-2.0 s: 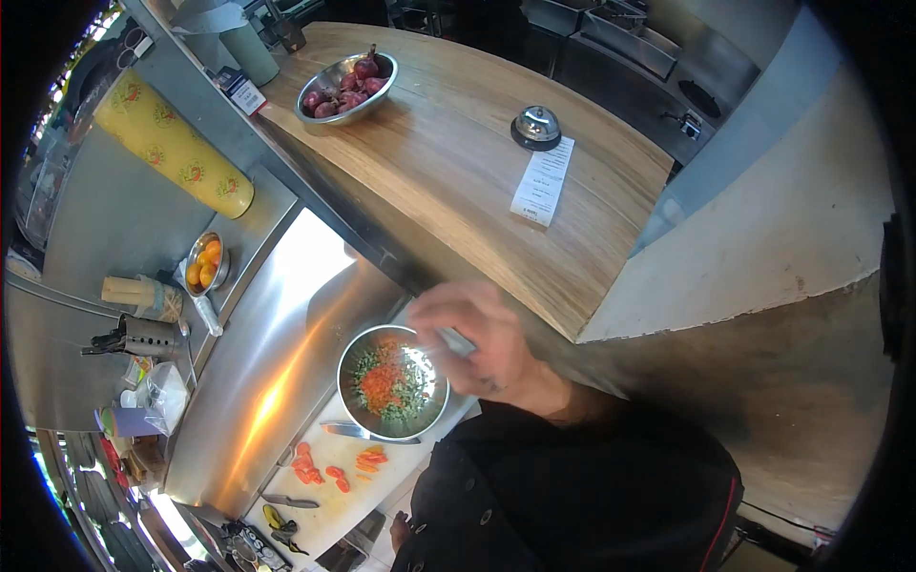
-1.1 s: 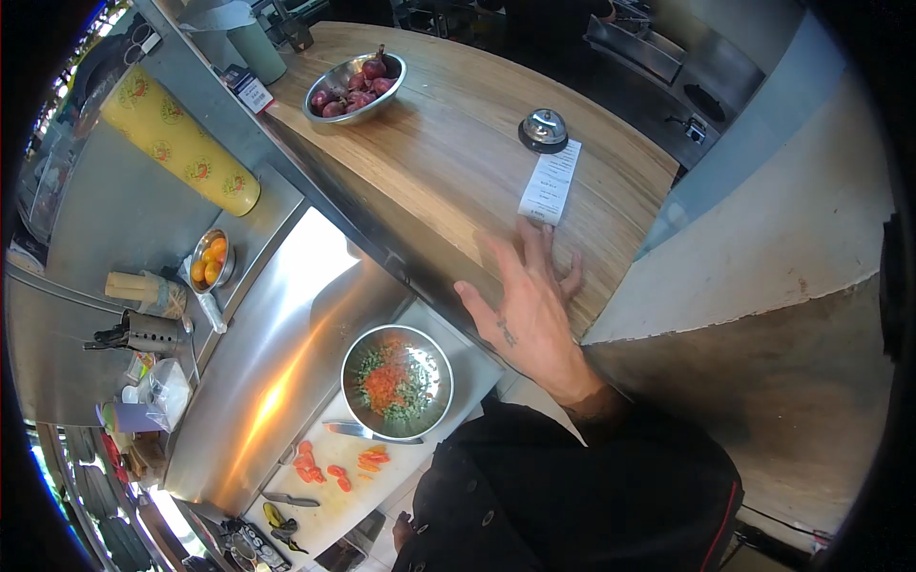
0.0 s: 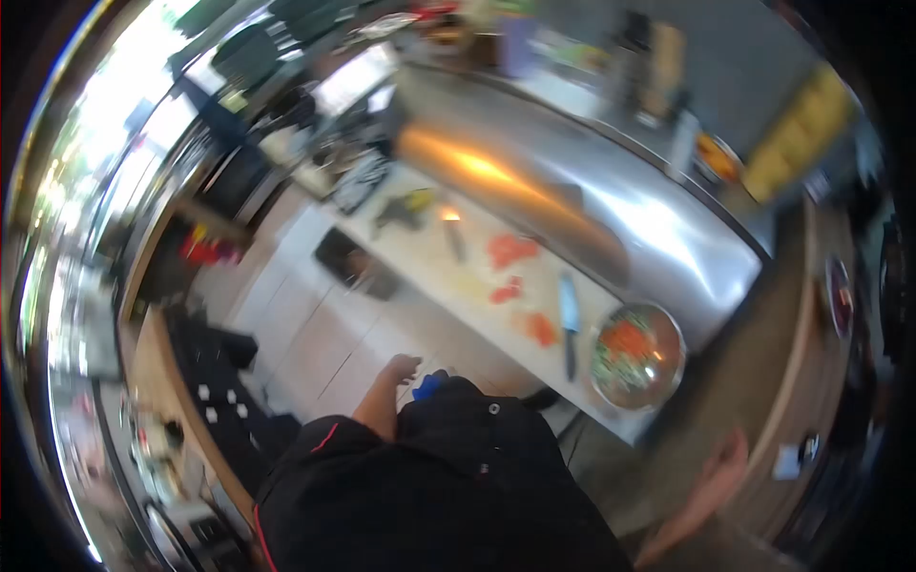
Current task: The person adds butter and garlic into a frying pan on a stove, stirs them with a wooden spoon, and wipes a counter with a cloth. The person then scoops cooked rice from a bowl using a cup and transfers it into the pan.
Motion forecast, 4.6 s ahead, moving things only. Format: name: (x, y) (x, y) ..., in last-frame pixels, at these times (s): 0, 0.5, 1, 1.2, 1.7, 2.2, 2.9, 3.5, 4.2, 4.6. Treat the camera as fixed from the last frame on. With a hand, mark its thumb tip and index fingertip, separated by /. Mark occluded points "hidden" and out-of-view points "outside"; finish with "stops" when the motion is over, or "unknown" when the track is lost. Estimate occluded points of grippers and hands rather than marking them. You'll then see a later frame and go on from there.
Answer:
left hand: (422, 358)/(416, 363) (317, 360)/(321, 365) (250, 385)/(255, 389) (230, 353)/(235, 356) (192, 281)/(194, 284) (167, 207)/(169, 210) (167, 172)/(171, 172) (168, 167)/(171, 168) (181, 149)/(183, 150) (180, 148)/(182, 150)
right hand: (722, 442)/(737, 427) (383, 281)/(396, 259) (231, 232)/(240, 220) (186, 222)/(188, 215) (190, 160)/(196, 158) (194, 153)/(198, 152) (184, 159)/(185, 164) (185, 148)/(185, 154) (196, 139)/(197, 145) (196, 135)/(197, 140)

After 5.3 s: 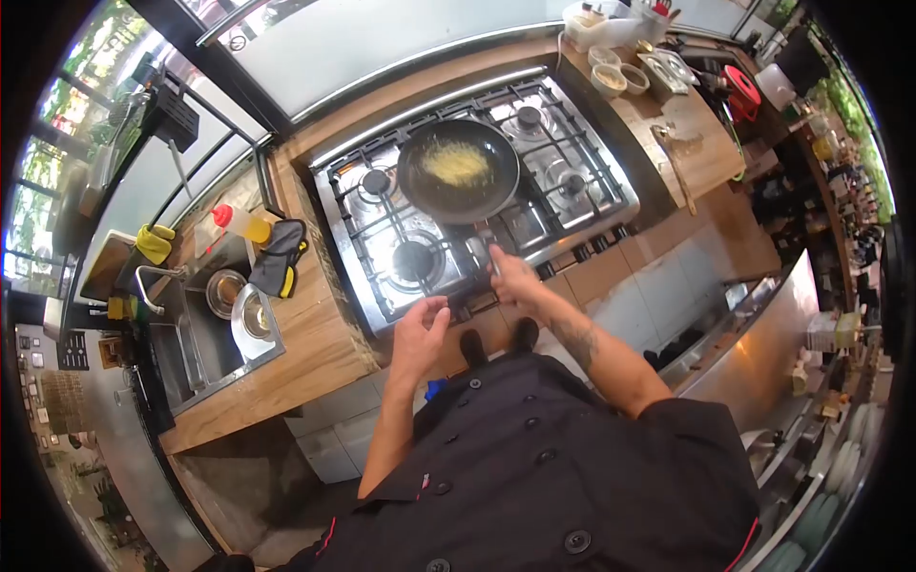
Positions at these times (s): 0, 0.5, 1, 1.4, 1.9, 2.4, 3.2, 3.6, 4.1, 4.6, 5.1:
black frying pan: (458, 172) (471, 161) (480, 164) (480, 164) hidden hidden hidden hidden hidden hidden hidden
pink measuring cup: hidden hidden hidden (762, 462) hidden hidden (767, 453) (768, 455) (765, 462) (762, 438) (765, 443)
large metal bowl of rice: (746, 463) (746, 463) (746, 463) (746, 463) (746, 463) (746, 460) (761, 446) stops
white rice paddle: hidden hidden hidden (756, 444) (756, 444) (756, 444) (767, 431) (764, 431) (772, 433) stops
left hand: (446, 311)/(443, 301) (449, 308)/(447, 299) (543, 305)/(544, 300) (685, 344)/(681, 340) (758, 405)/(757, 401) (746, 416)/(743, 416) (771, 429)/(782, 428) (771, 420)/(774, 423) stops
right hand: (493, 247)/(490, 270) (506, 243)/(486, 270) (596, 333)/(595, 334) (721, 467)/(719, 477) (752, 455)/(754, 453) (744, 465)/(743, 467) (752, 447)/(750, 450) (750, 449)/(748, 453) (750, 450)/(748, 457) (745, 438)/(743, 439) (749, 442)/(746, 445)

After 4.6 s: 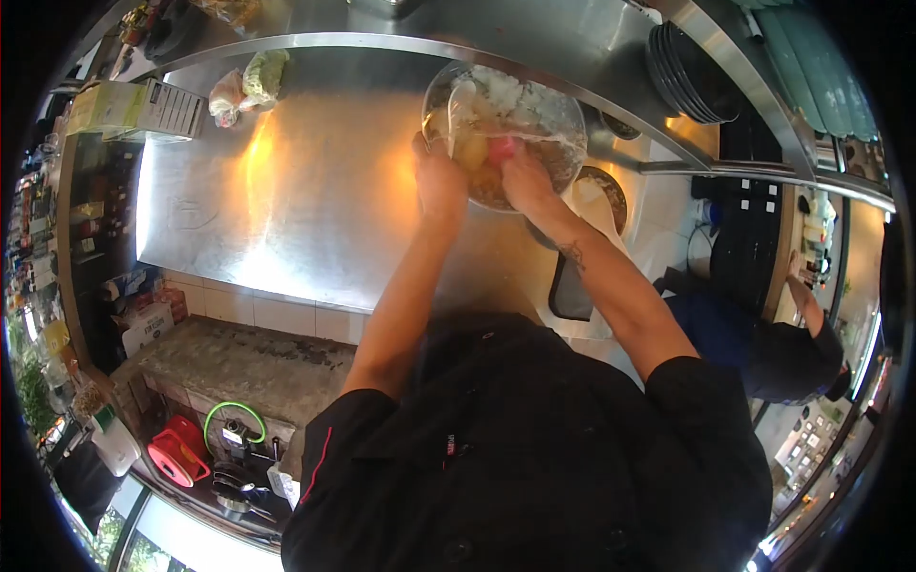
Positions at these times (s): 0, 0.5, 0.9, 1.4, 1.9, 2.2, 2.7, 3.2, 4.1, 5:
pink measuring cup: (502, 149) (511, 140) (478, 146) (466, 155) (486, 177) (511, 174) (526, 186) (539, 178) (566, 167) (568, 219)
large metal bowl of rice: (504, 136) (501, 136) (502, 135) (504, 134) (514, 146) (512, 150) stops
white rice paddle: (459, 112) (453, 111) (456, 109) (452, 107) (460, 110) (466, 115) (479, 151) (509, 203) (509, 203) hidden
left hand: (446, 159)/(439, 141) (444, 162)/(436, 142) (449, 158)/(440, 136) (461, 154)/(442, 126) (448, 159)/(444, 126) (446, 162)/(447, 129) (446, 185)/(462, 152) (415, 173)/(408, 164) (483, 247)/(481, 253) (482, 377)/(486, 374)
right hand: (511, 165)/(508, 161) (514, 156)/(517, 150) (486, 164)/(481, 157) (480, 181)/(480, 176) (498, 194)/(506, 193) (524, 170)/(521, 176) (535, 183)/(546, 192) (531, 185)/(512, 175) (556, 186)/(547, 178) (553, 174)/(534, 172)

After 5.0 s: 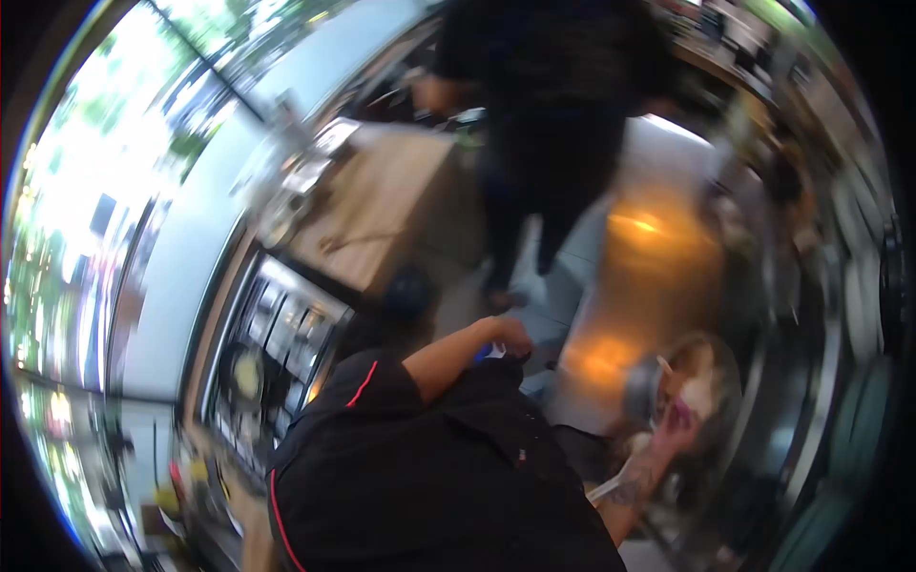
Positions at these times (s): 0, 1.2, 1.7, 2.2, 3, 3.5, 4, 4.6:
pink measuring cup: (686, 412) (684, 392) (689, 403) (700, 397) (645, 363) (648, 348) (681, 389) (682, 412)
left hand: (531, 350)/(524, 356) (367, 451)/(370, 447) (367, 449)/(369, 445) (328, 458)/(343, 460) (274, 401)/(285, 405) (278, 404)/(289, 407) (276, 401)/(282, 407) (264, 407)/(282, 406)
right hand: (693, 414)/(690, 403) (692, 409)/(693, 394) (698, 414)/(697, 399) (699, 406)/(705, 395) (649, 374)/(654, 348) (657, 365)/(660, 338) (692, 405)/(693, 381) (690, 422)/(686, 419)

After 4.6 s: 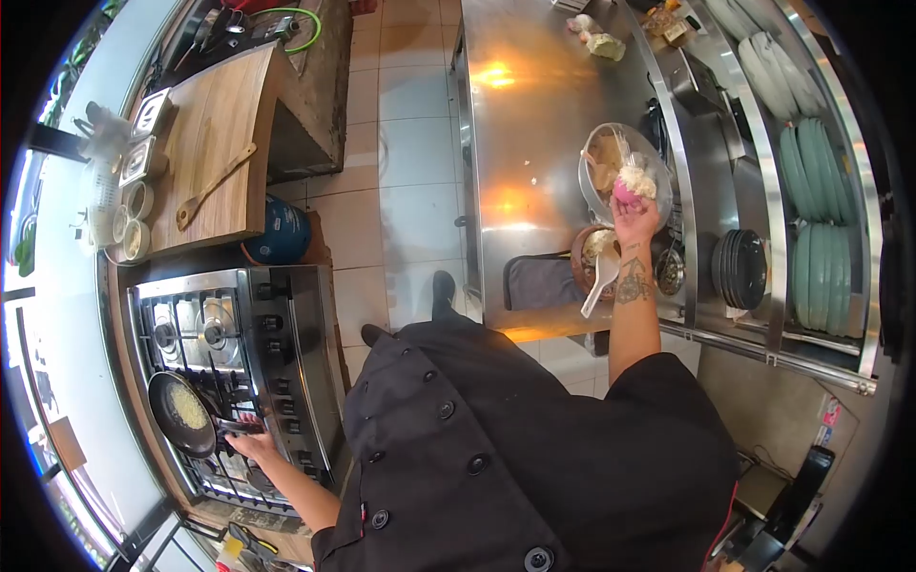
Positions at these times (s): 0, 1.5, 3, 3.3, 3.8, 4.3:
pink measuring cup: (628, 190) (641, 237) (703, 397) (715, 413) (680, 397) (417, 419)
left hand: (223, 431)/(238, 416) (531, 183)/(533, 184) (645, 349)/(649, 341) (667, 341)/(666, 327) (587, 375)/(581, 377) (336, 439)/(348, 432)
right hand: (642, 196)/(636, 195) (643, 240)/(643, 237) (703, 409)/(701, 411) (713, 423)/(708, 434) (691, 410)/(685, 397) (458, 423)/(423, 402)

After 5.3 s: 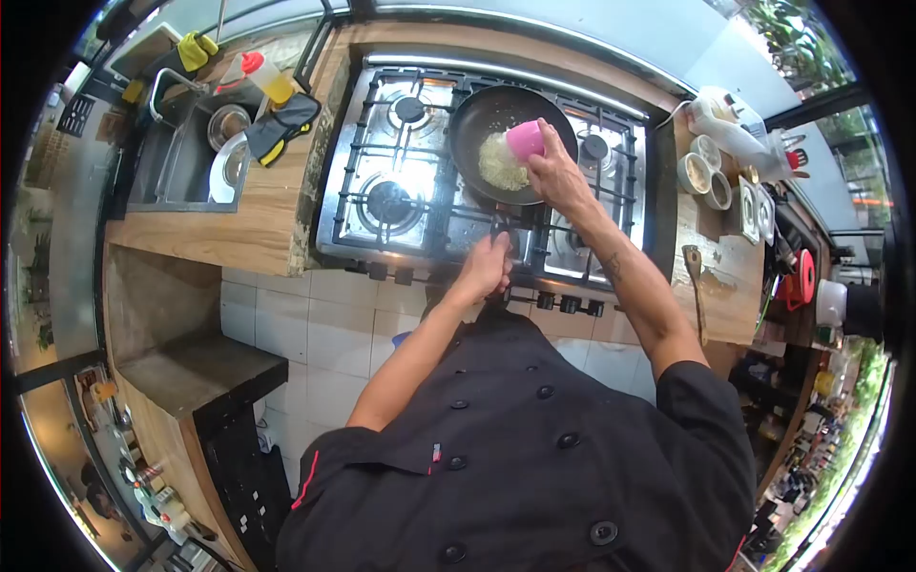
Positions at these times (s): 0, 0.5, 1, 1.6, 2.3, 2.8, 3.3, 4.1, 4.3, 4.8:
black frying pan: (511, 146) (509, 152) (511, 154) (502, 141) (503, 144) (504, 143) (505, 143) (556, 179) stops
pink measuring cup: (527, 140) (541, 115) (554, 112) (529, 113) (496, 103) (519, 112) (536, 135) (580, 571) (577, 566) (586, 553)
left hand: (505, 232)/(509, 249) (485, 227)/(485, 245) (481, 222)/(480, 240) (474, 219)/(477, 239) (467, 221)/(467, 241) (467, 219)/(469, 238) (465, 241)/(464, 248) (584, 501)/(581, 492) (592, 543)/(603, 529) (602, 549)/(603, 543)
right hand: (533, 162)/(538, 161) (539, 151)/(542, 145) (549, 145)/(552, 132) (529, 138)/(538, 141) (506, 124)/(500, 117) (533, 124)/(530, 125) (536, 146)/(547, 154) (574, 569)/(569, 566) (573, 567)/(570, 567) (580, 552)/(582, 550)

